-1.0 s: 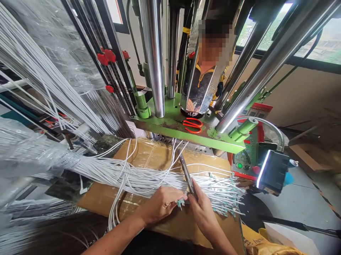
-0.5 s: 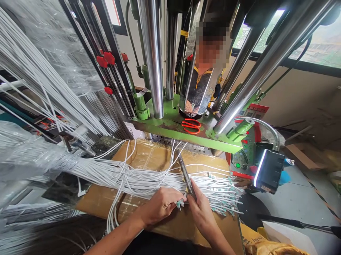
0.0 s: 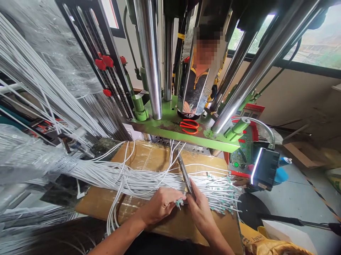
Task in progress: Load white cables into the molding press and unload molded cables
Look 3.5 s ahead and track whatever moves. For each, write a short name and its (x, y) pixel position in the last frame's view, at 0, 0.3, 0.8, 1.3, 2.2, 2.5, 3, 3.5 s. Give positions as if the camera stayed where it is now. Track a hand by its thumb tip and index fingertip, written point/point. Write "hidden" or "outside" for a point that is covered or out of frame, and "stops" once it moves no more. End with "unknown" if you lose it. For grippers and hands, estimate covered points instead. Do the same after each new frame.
long metal fixture bar: (185, 177) (187, 178) (191, 177) (193, 175) stops
small bunch of white cables: (173, 201) (172, 197) (166, 191) (174, 189) (172, 190) (175, 185) stops
left hand: (180, 200)/(187, 202) (182, 195)/(186, 197) (180, 182)/(177, 181) (183, 188)/(189, 187) (179, 177)/(183, 171) (183, 175)/(188, 175) (179, 175)/(189, 175) (182, 172)/(187, 172)

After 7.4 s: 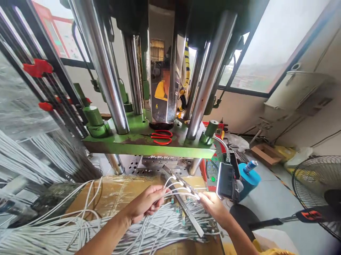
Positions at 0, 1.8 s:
long metal fixture bar: (189, 215) (179, 197)
small bunch of white cables: (160, 227) (146, 226)
small bunch of white cables: (168, 190) (83, 200)
left hand: (169, 189)/(169, 194) (124, 178)/(128, 170)
right hand: (200, 195)/(201, 206) (189, 220)/(187, 202)

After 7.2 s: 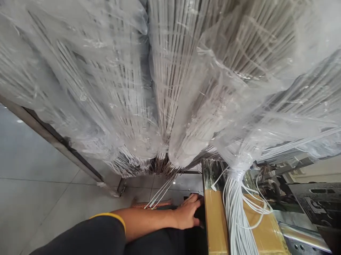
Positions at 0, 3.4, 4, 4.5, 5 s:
left hand: (203, 229)/(209, 203) outside outside outside outside

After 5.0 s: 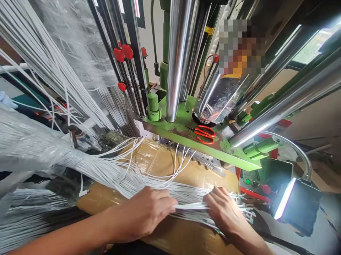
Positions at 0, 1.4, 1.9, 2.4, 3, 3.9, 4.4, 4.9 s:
long metal fixture bar: (209, 164) (207, 163) (202, 176) (196, 196) (197, 199) (197, 196) (198, 196) (203, 198)
small bunch of white cables: (186, 206) (167, 210) (169, 208) (181, 222) (181, 221) (179, 210) (180, 210) (174, 212)
left hand: (173, 210)/(172, 217) (180, 211)/(172, 217) (185, 213)/(178, 214) (187, 225)/(194, 230) (190, 218)/(191, 228) (185, 206)/(195, 209) (186, 206)/(197, 207) (189, 192)/(191, 183)
right hand: (206, 204)/(208, 210) (220, 174)/(217, 169) unknown

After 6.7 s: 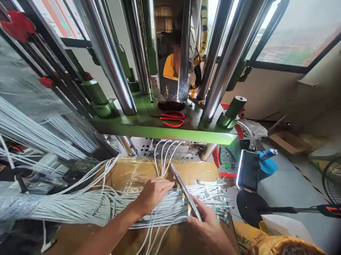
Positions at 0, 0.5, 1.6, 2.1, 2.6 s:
long metal fixture bar: (186, 192) (189, 197) (176, 189) stops
small bunch of white cables: (164, 157) (164, 157) (164, 153) (161, 156) (153, 156)
small bunch of white cables: (159, 212) (160, 211) (160, 205) stops
left hand: (171, 186)/(176, 187) (173, 184)/(183, 175) (163, 161)/(159, 145) (166, 159)/(165, 151) (153, 154)/(158, 158)

